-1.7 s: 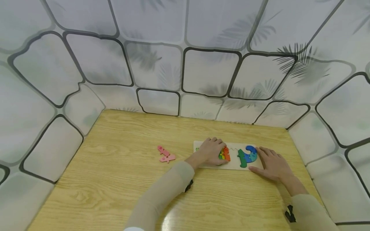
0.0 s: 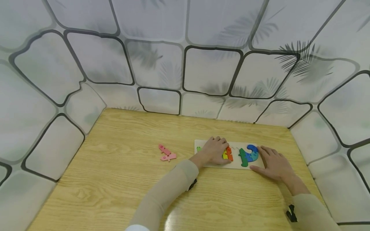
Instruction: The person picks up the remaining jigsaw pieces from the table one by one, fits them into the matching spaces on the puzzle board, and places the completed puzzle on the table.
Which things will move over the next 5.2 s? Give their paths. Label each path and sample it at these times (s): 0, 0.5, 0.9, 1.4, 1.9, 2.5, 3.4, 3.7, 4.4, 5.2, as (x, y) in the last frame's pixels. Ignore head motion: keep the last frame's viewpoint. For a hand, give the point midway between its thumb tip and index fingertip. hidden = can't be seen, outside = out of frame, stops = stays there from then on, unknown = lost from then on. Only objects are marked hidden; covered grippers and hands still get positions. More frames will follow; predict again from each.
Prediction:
left hand: (229, 153) (229, 153) (229, 153) (229, 153) (229, 153) (228, 153) (217, 151) (212, 152) (199, 154) (182, 154)

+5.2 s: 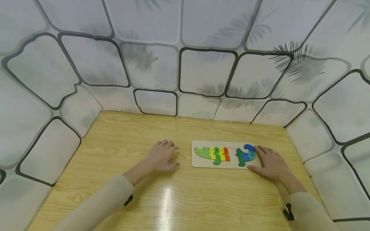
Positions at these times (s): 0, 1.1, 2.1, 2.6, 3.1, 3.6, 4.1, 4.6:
light pink puzzle piece: (165, 158) (165, 158) (168, 158) (168, 160) (170, 163) (172, 165) (177, 167) (180, 169)
left hand: (179, 155) (163, 158) (164, 163) (164, 164) (167, 166) (170, 167) (174, 169) (178, 169)

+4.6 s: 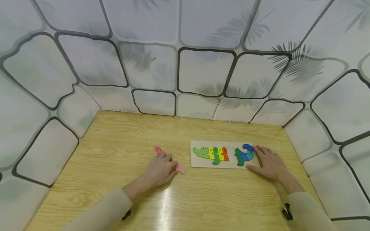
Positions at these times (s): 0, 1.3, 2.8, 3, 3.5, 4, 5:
light pink puzzle piece: (179, 169) (180, 169) (180, 169) (180, 169) (184, 168) (191, 167) (207, 160)
left hand: (177, 169) (180, 169) (178, 172) (178, 172) (183, 169) (190, 166) (206, 160)

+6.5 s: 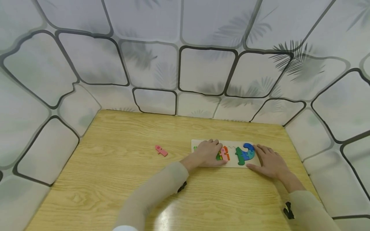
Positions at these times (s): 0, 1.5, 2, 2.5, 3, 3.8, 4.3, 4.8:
light pink puzzle piece: (224, 154) (229, 151) stops
left hand: (224, 154) (229, 151) stops

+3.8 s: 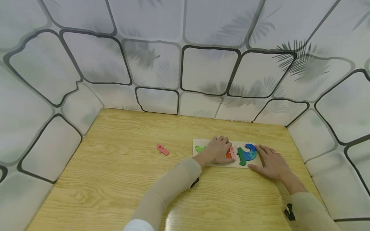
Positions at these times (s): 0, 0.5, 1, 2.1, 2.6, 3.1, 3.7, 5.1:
left hand: (232, 154) (232, 153) (232, 153) (230, 153) (223, 151) (215, 150) (201, 148) (170, 146)

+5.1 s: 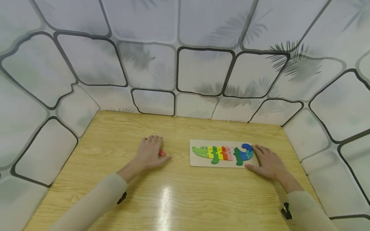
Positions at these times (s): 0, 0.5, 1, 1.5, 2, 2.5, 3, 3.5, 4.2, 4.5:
darker pink puzzle piece: (162, 153) (162, 153) (162, 153) (162, 153) (160, 151) (160, 152) (160, 152) (163, 150) (169, 149) (173, 149)
left hand: (166, 148) (160, 151) (158, 154) (159, 155) (159, 154) (159, 154) (159, 154) (161, 152) (169, 153) (173, 152)

